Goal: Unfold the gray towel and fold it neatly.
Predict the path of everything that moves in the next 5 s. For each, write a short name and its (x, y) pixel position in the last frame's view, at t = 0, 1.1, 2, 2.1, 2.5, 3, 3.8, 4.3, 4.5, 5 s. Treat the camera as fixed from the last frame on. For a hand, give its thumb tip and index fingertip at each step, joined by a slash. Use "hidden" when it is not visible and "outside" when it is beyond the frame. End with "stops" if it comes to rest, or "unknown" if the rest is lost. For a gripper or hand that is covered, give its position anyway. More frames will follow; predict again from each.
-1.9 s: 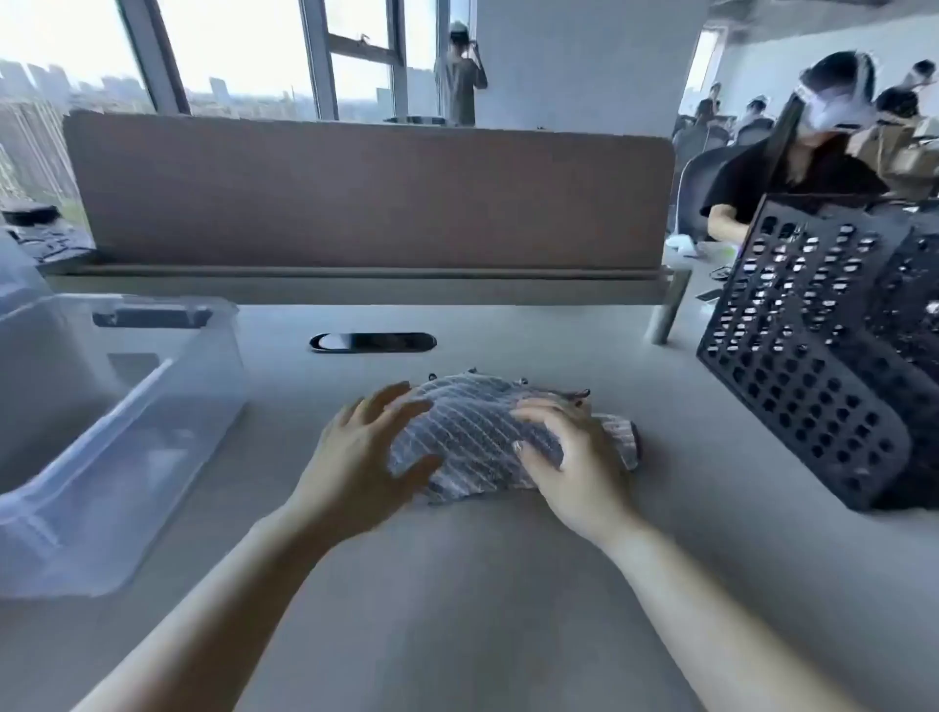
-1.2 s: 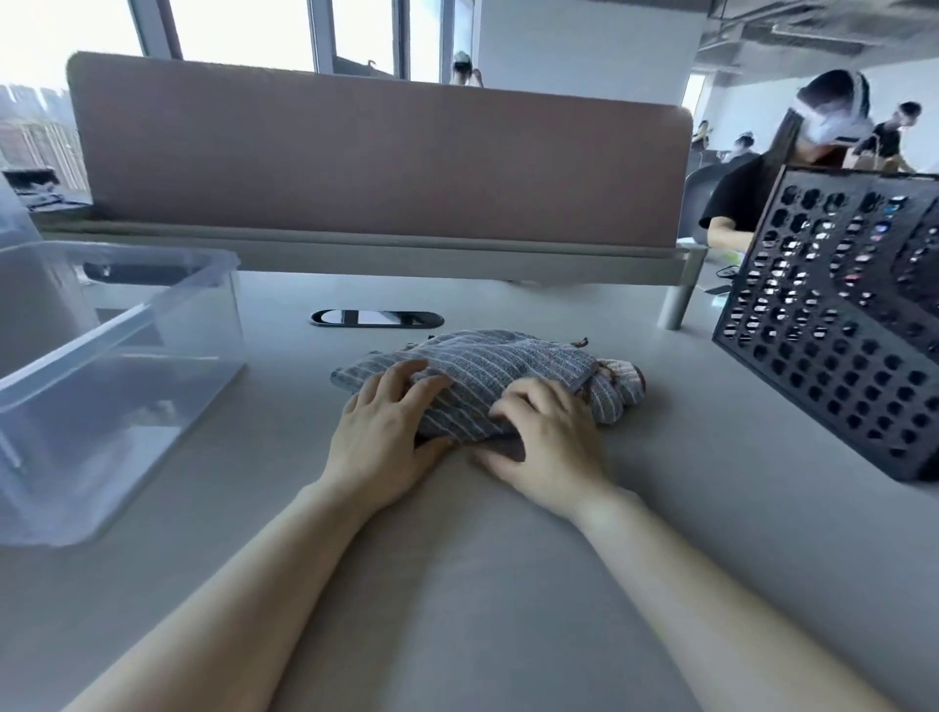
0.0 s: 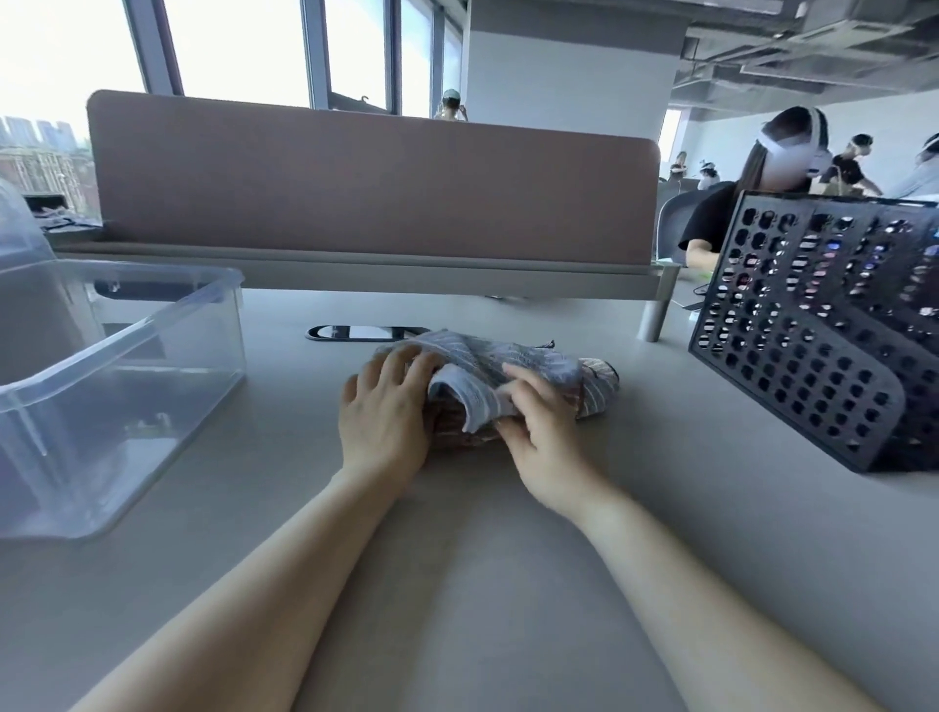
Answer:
gray striped towel: (472, 382) (490, 490) (509, 489) (513, 489) (501, 489) (505, 459) (523, 458) (525, 509) (532, 516) (565, 501)
left hand: (427, 404)/(435, 357) (410, 440)/(405, 447) (410, 440)/(394, 460) (417, 444)/(400, 472) (428, 434)/(422, 462) (417, 395)/(420, 405) (409, 391)/(398, 398) (467, 442)/(438, 392) (511, 510)/(511, 456) (548, 506)/(551, 454)
right hand: (502, 418)/(492, 398) (576, 481)/(588, 445) (623, 455)/(622, 485) (630, 461)/(653, 488) (562, 446)/(602, 469) (575, 406)/(586, 435) (625, 402)/(616, 395) (576, 437)/(579, 402) (505, 494)/(500, 449) (609, 469)/(619, 427)

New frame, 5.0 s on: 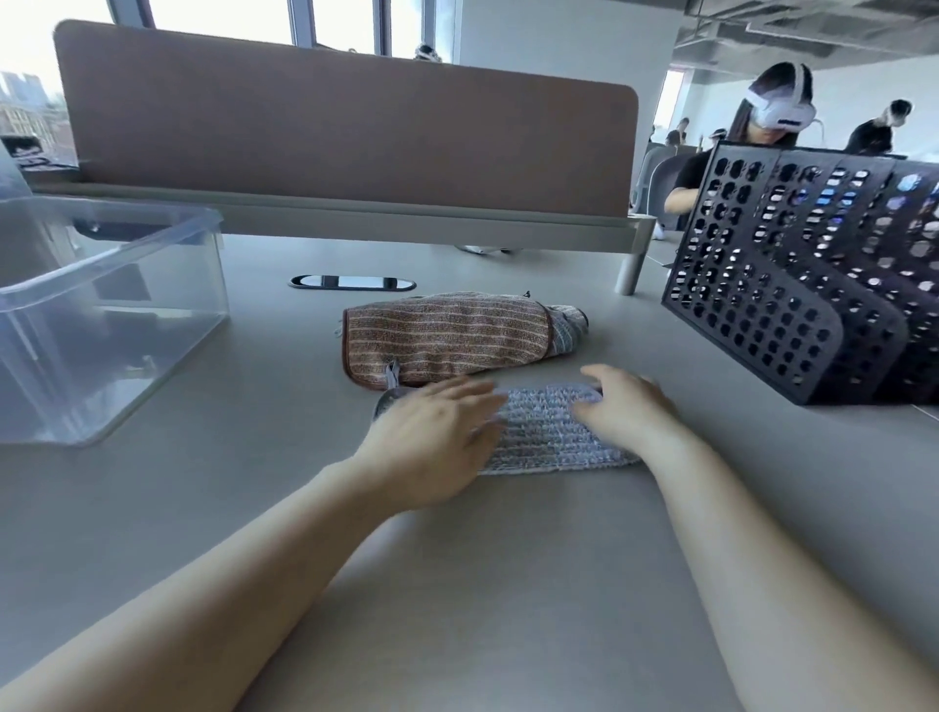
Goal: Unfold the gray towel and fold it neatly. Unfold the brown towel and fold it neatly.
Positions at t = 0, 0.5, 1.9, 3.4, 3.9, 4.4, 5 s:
gray striped towel: (531, 430) (515, 416) (430, 436) (265, 388) (259, 388) (219, 391) (219, 391)
left hand: (506, 418)/(513, 378) (486, 332)/(519, 370) (402, 378)/(392, 357) (270, 395)/(271, 363) (272, 378)/(289, 350) (373, 302)/(358, 319) (374, 310)/(367, 298)
right hand: (570, 399)/(584, 363) (525, 329)/(528, 338) (440, 378)/(418, 362) (284, 395)/(283, 374) (393, 360)/(387, 351) (535, 325)/(542, 316) (530, 305)/(522, 309)

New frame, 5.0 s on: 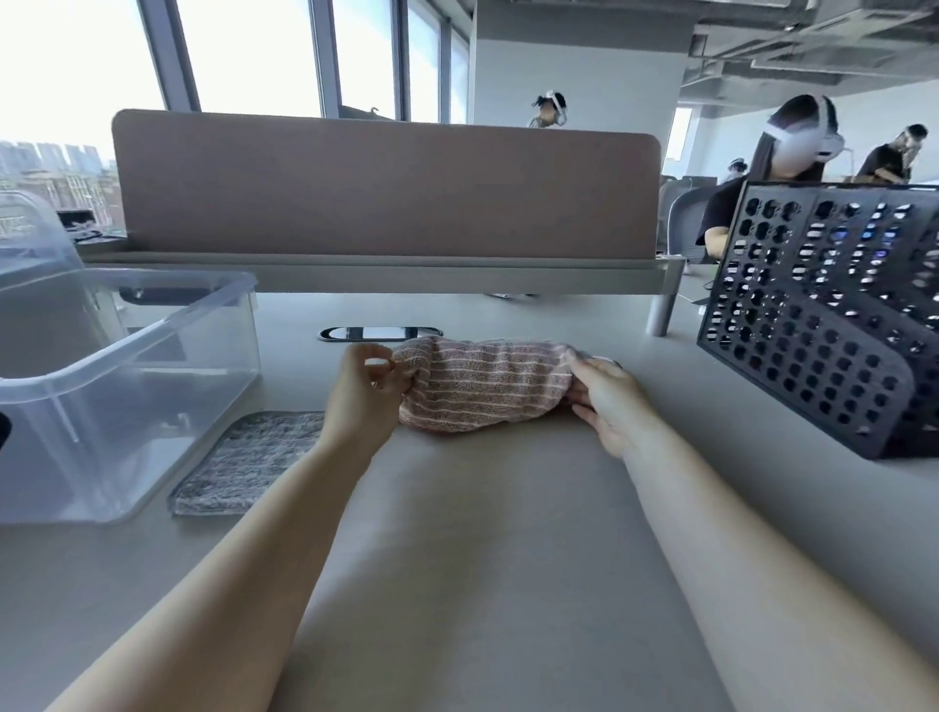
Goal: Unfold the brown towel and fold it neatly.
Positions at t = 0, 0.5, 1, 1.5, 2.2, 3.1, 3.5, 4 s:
brown striped towel: (484, 385) (504, 350) (555, 463) (557, 423) (568, 468) (547, 473) (548, 446) (555, 428)
left hand: (404, 370)/(397, 358) (371, 323)/(372, 303) (457, 431)/(471, 390) (440, 387)/(437, 381) (468, 434)/(441, 435) (476, 460)/(471, 396) (461, 431)/(476, 417) (459, 476)/(472, 390)
right hand: (562, 357)/(555, 363) (627, 311)/(631, 306) (653, 407)/(658, 349) (681, 383)/(693, 375) (657, 408)/(655, 430) (599, 422)/(612, 382) (644, 416)/(644, 400) (673, 379)/(666, 387)

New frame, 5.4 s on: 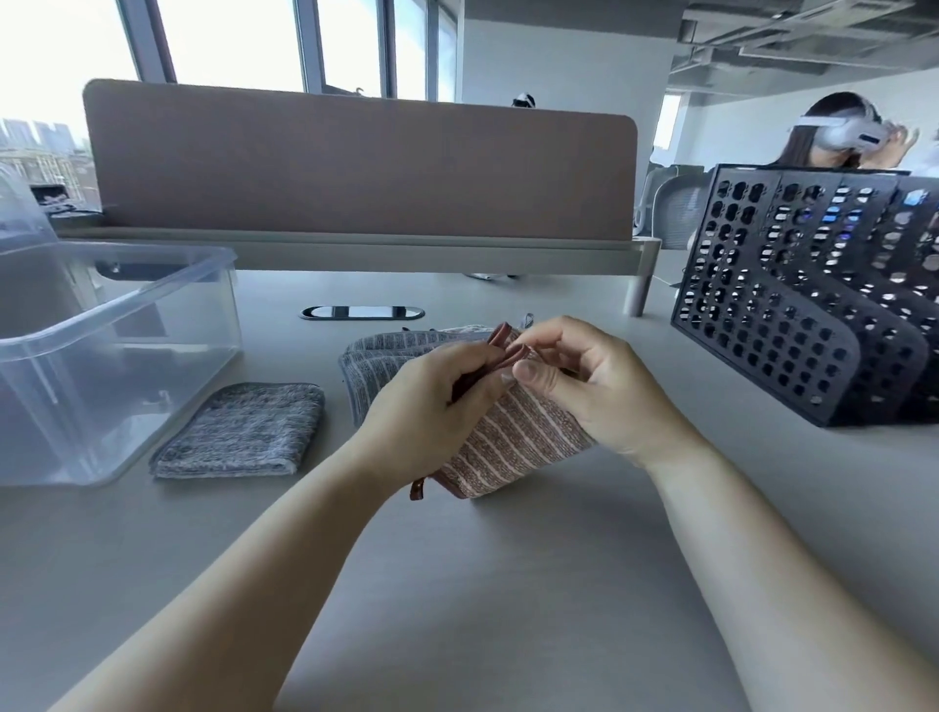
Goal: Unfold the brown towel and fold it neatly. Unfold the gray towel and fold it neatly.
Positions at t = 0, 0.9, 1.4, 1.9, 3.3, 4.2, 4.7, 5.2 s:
brown striped towel: (506, 433) (522, 423) (466, 403) (453, 376) (384, 397) (334, 422) (359, 422) (359, 422)
left hand: (512, 373)/(510, 382) (501, 406)/(492, 365) (444, 338)/(446, 354) (404, 318)/(406, 326) (341, 405)/(353, 384) (281, 416)/(297, 391) (284, 410)/(295, 382) (357, 360)/(345, 344)
right hand: (513, 367)/(510, 355) (538, 335)/(544, 344) (510, 410)/(512, 419) (502, 362)/(505, 351) (476, 400)/(487, 371) (332, 410)/(342, 393) (296, 432)/(305, 393) (408, 391)/(415, 376)

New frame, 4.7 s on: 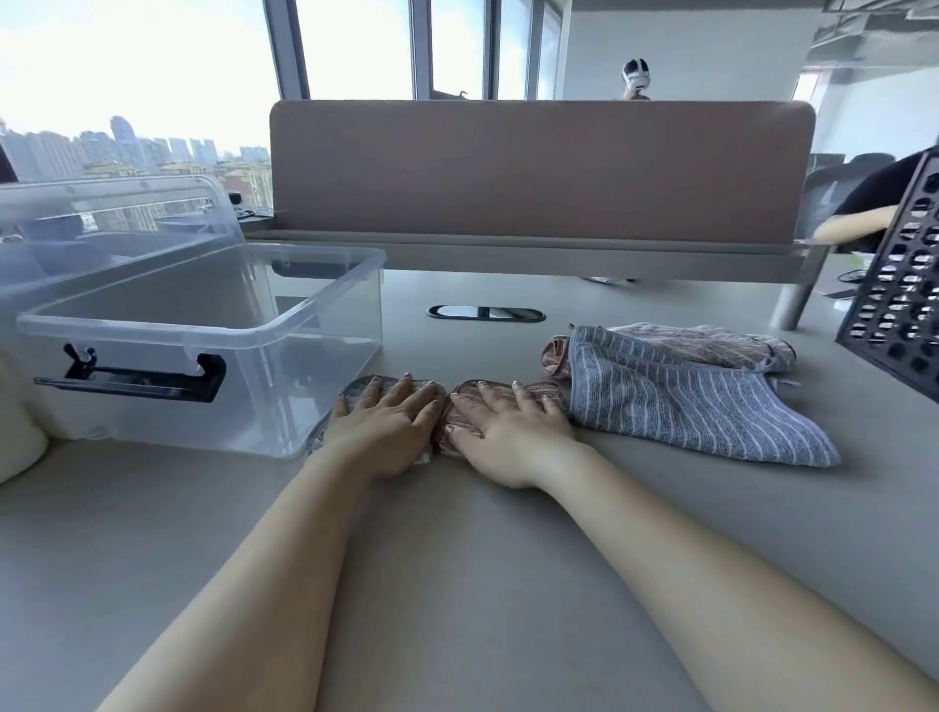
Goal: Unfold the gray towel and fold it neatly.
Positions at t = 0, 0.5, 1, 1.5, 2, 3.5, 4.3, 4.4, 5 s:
gray towel with thin white stripes: (690, 402) (690, 402) (723, 404) (767, 377) (788, 402) (856, 470) (872, 487) (878, 474) (914, 442)
gray towel with thin white stripes: hidden hidden hidden hidden hidden outside outside outside (787, 418)
left hand: (433, 406)/(439, 379) (511, 364)/(493, 346) (605, 398)/(603, 415) (604, 352)/(576, 311) (615, 345)/(613, 362) (708, 457)/(657, 351) (708, 435)/(671, 470) (707, 420)/(686, 450) (726, 397)/(737, 404)
right hand: (448, 429)/(450, 391) (560, 398)/(562, 383) (776, 428)/(792, 429) (867, 365)/(881, 353) (886, 365)/(900, 351) (889, 438)/(886, 446) outside/(895, 409) outside/(912, 396) outside/(907, 364)

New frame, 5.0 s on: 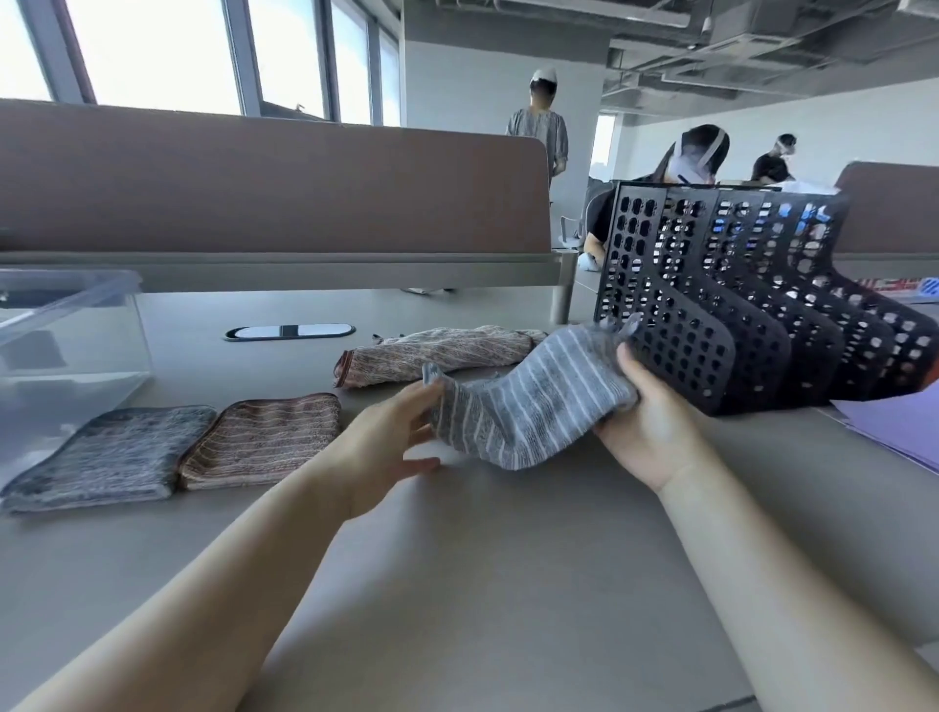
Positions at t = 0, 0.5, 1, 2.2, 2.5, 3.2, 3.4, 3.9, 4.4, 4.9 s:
gray towel with thin white stripes: (536, 401) (576, 372) (515, 318) (496, 464) (496, 466) (505, 430) (505, 423) (511, 424) (517, 470) (511, 476)
gray towel with thin white stripes: (437, 396) (423, 400) (458, 352) stops
left hand: (449, 385)/(466, 390) (472, 417)/(458, 411) (436, 321)/(479, 352) (409, 421)/(387, 433) (412, 412)/(391, 426) (428, 422)/(399, 415) (420, 385)/(404, 394) (390, 381)/(376, 368) (474, 415)/(480, 393) (434, 478)/(445, 421)
right hand: (609, 346)/(577, 342) (666, 344)/(651, 325) (596, 260)/(570, 248) (584, 422)/(598, 432) (554, 420)/(563, 419) (592, 368)/(596, 365) (606, 353)/(605, 353) (611, 357)/(626, 343) (553, 388)/(559, 369) (566, 438)/(567, 407)

